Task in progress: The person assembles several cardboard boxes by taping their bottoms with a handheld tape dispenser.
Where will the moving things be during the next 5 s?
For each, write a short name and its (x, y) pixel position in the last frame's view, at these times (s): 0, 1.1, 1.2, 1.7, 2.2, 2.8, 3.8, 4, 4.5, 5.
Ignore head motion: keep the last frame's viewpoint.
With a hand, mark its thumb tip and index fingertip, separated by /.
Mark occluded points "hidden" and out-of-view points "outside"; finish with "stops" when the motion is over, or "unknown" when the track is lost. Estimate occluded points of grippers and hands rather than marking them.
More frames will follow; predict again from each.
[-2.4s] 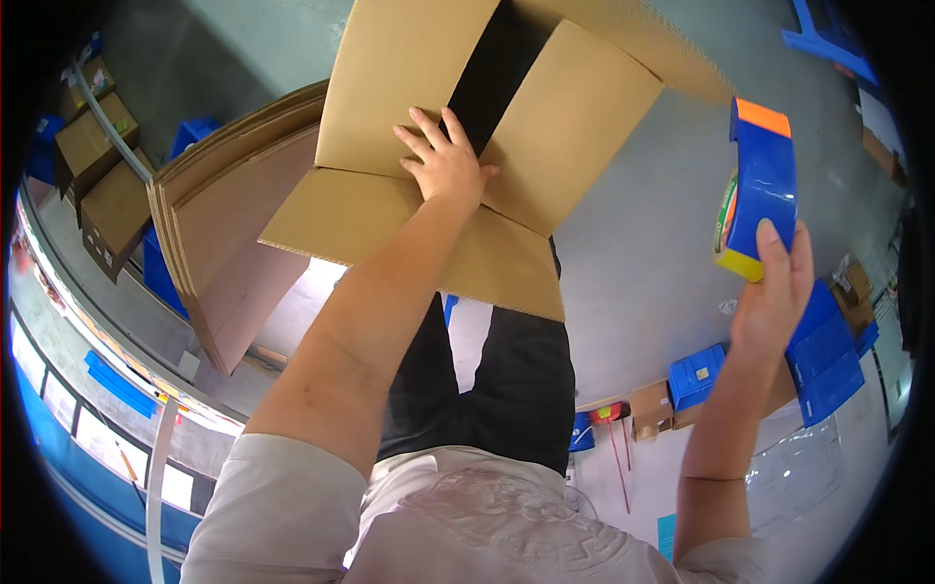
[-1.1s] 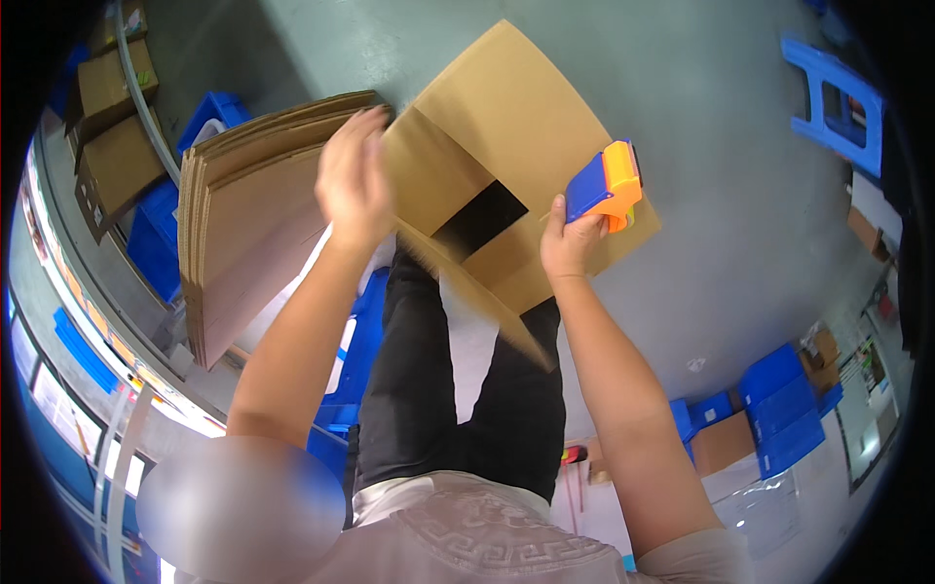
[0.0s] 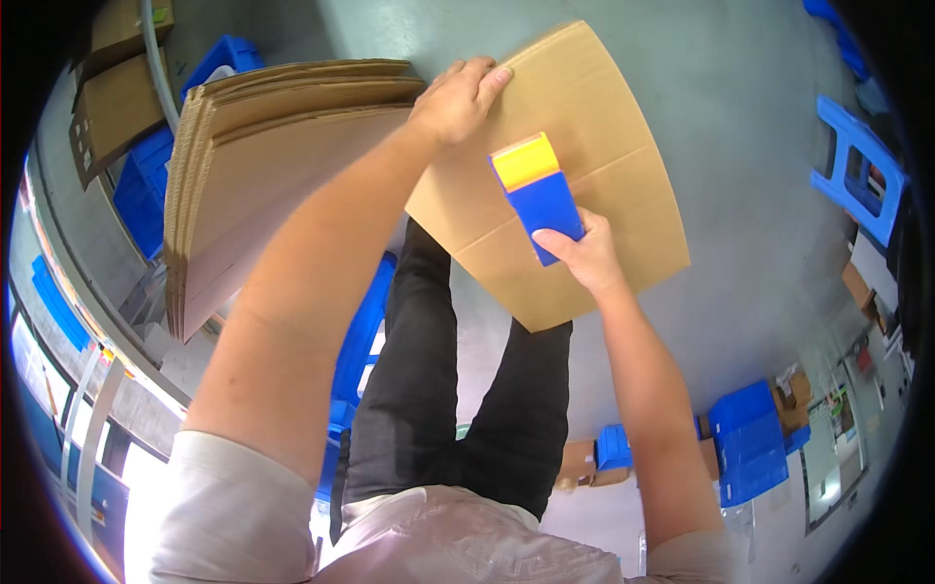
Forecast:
blue and orange tape dispenser: (538, 197) (541, 207) (542, 206) (522, 186) (520, 183) (513, 179) (607, 316) (612, 302) hidden hidden
brown cardboard box: (552, 182) (547, 185) (548, 189) (542, 183) (545, 183) (563, 202) (538, 198) (538, 200) (579, 172) (657, 103)
left hand: (503, 74)/(483, 62) (508, 145)/(510, 151) (489, 122)/(490, 129) (437, 57)/(440, 67) (462, 79)/(454, 83) (470, 88)/(463, 74) (463, 83)/(453, 74) (463, 84)/(454, 75) (516, 43)/(483, 38) (370, 118)/(371, 121)
right hand: (533, 236)/(536, 224) (543, 243)/(545, 227) (544, 243)/(546, 228) (521, 219)/(525, 209) (518, 214)/(522, 201) (513, 214)/(514, 200) (601, 328)/(606, 336) (597, 302)/(602, 314) (611, 228)/(603, 234) (613, 276)/(612, 280)

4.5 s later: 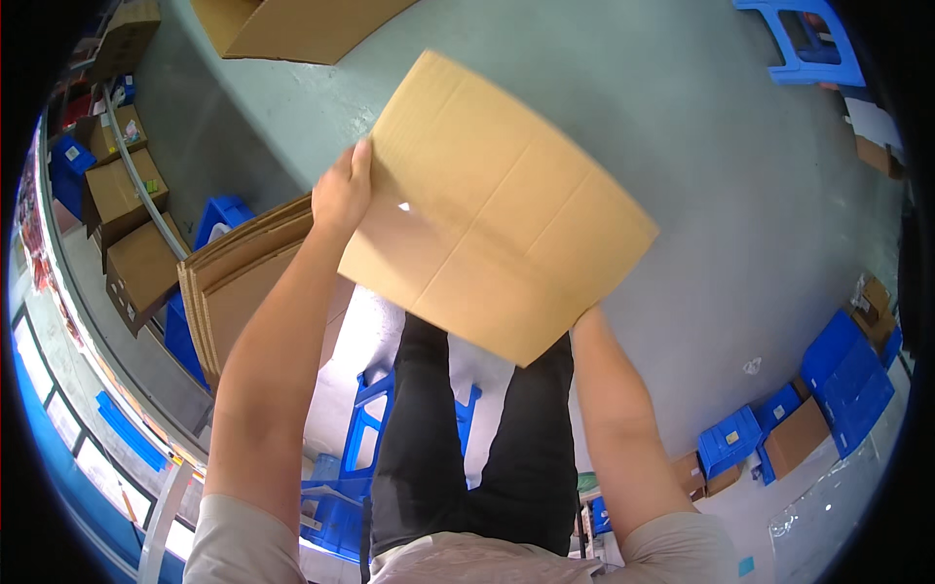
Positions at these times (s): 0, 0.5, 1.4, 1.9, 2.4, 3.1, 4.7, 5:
blue and orange tape dispenser: hidden hidden (633, 401) (645, 375) (544, 232) (602, 288) (617, 305) (600, 327)
brown cardboard box: (489, 212) (527, 106) (416, 81) outside stops
brown cardboard box: (256, 307) (256, 307) (256, 307) (256, 307) (256, 307) (284, 354) (514, 174) (435, 207)
left hand: (366, 140)/(359, 143) (306, 244)/(317, 242) (433, 177)/(446, 173) (243, 92)/(223, 60) (273, 353)/(231, 350) (287, 374)/(271, 366) (485, 116)/(462, 105) (351, 125)/(322, 72)
right hand: (576, 244)/(577, 252) (606, 288)/(611, 292) (627, 413)/(631, 412) (626, 377)/(631, 374) (518, 254)/(528, 254) (591, 303)/(602, 300) (571, 341)/(622, 321) (563, 365)/(601, 355)

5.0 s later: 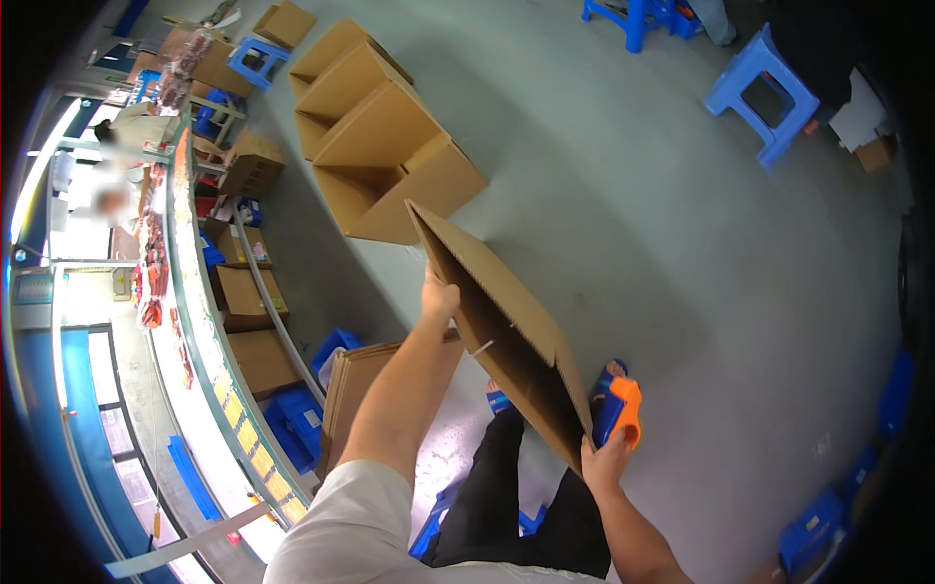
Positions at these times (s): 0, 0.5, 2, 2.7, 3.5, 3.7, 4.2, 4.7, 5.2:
blue and orange tape dispenser: (618, 413) (665, 408) (575, 311) (584, 307) (521, 351) (526, 354) (534, 358) stops
brown cardboard box: (504, 336) (538, 377) (529, 380) (535, 356) (529, 349) (525, 350) (528, 351) stops
left hand: (459, 291)/(442, 258) (441, 347)/(442, 324) (552, 396)/(532, 363) (482, 324)/(471, 319) (478, 318)/(471, 315) (477, 327)/(483, 325) (492, 336)/(499, 338) (459, 312)/(462, 316) (475, 317)/(477, 319)
right hand: (593, 443)/(621, 434) (630, 432)/(648, 428) (561, 336)/(577, 325) (568, 336)/(580, 317) (527, 367)/(533, 363) (530, 367)/(537, 364) unknown

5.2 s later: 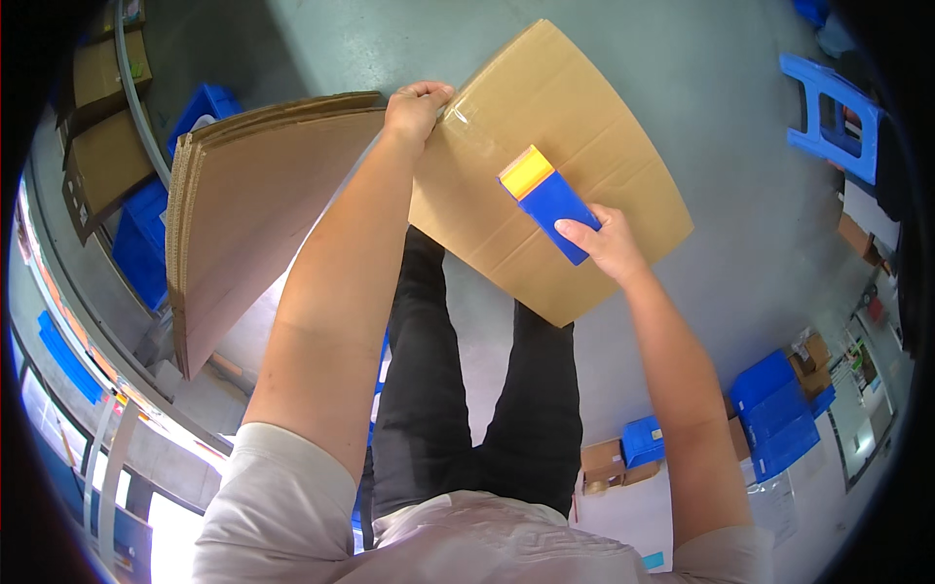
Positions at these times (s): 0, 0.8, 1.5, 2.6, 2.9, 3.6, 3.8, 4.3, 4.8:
blue and orange tape dispenser: (549, 201) (626, 287) (632, 282) (624, 313) (622, 320) (638, 364) (651, 376) (595, 222) (595, 269)
brown cardboard box: (544, 175) (574, 199) (516, 185) (630, 72) (548, 163) outside outside stops
brown cardboard box: (251, 204) (251, 204) (251, 204) (251, 204) (251, 204) (251, 204) (251, 204) (251, 204) (206, 263)
left hand: (447, 86)/(447, 89) (455, 92)/(442, 91) (439, 87)/(424, 89) (355, 109)/(370, 106) (433, 190)/(426, 204) (420, 12)/(429, 12) outside (240, 252)/(185, 242) (257, 275)/(220, 248)
right hand: (560, 224)/(561, 217) (635, 311)/(631, 296) (623, 291)/(632, 302) (644, 241)/(641, 245) (614, 318)/(614, 326) (628, 365)/(632, 361) (640, 379)/(649, 367) (582, 240)/(591, 240) (582, 287)/(594, 282)

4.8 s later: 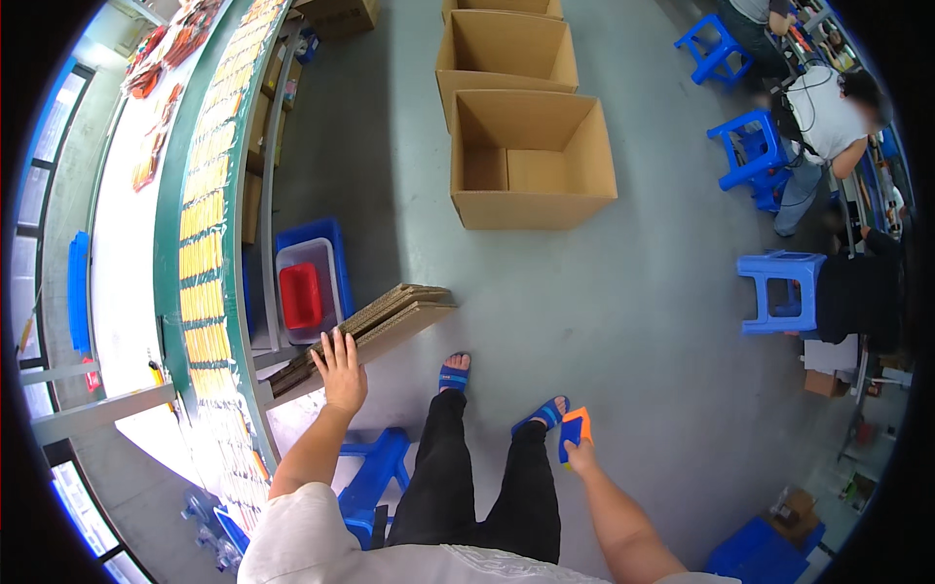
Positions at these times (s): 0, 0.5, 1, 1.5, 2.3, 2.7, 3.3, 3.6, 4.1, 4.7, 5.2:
blue and orange tape dispenser: (574, 432) (559, 425) (569, 434) (607, 418) (621, 448) (619, 456) (634, 464) (605, 435) (603, 426) (687, 325) (600, 368)
brown cardboard box: (373, 340) (376, 351) (471, 362) (667, 331) (641, 369) (629, 368) (567, 387) (561, 381) (552, 384) (556, 378) (532, 391)
left hand: (360, 370)/(347, 339) (362, 362)/(357, 357) (458, 379)/(453, 372) (677, 321)/(663, 301) (665, 336)/(657, 315) (650, 301)/(661, 271) (489, 341)/(511, 314) (503, 376)/(523, 337) (551, 411)/(534, 359) (552, 410)/(535, 361) (452, 387)/(452, 372)
right hand: (564, 443)/(573, 442) (552, 435)/(559, 434) (558, 439)/(562, 441) (595, 425)/(597, 429) (597, 453)/(606, 455) (594, 463)/(608, 464) (603, 458)/(610, 464) (570, 413)/(589, 432) (582, 428)/(589, 435) (672, 343)/(679, 340) (571, 380)/(590, 372)

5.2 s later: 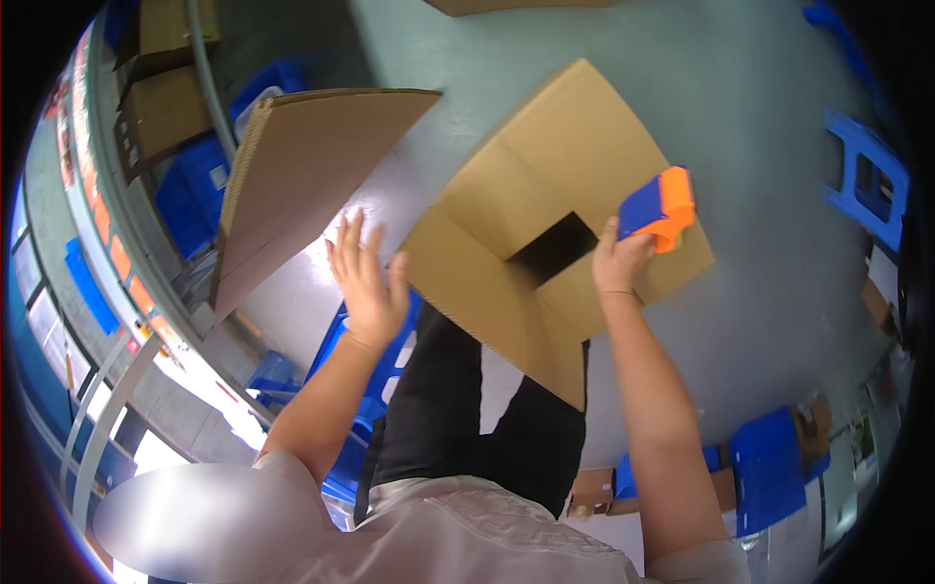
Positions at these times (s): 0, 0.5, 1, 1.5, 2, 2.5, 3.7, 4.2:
blue and orange tape dispenser: (656, 210) (659, 204) (577, 203) (605, 210) (566, 207) (566, 203) (589, 240) (582, 239)
brown cardboard box: (555, 234) (573, 206) (577, 203) stops
left hand: (409, 255)/(405, 230) (524, 122)/(518, 121) (523, 127)/(517, 115) (522, 131)/(521, 114) (519, 126)/(511, 103) (532, 154)/(547, 164) (494, 99)/(499, 108) (472, 92)/(453, 87)
right hand: (613, 223)/(642, 215) (638, 240)/(648, 225) (583, 228)/(585, 225) (612, 244)/(604, 234) (575, 226)/(576, 225) (578, 226)/(578, 225) (596, 263)/(597, 254) (590, 263)/(590, 250)

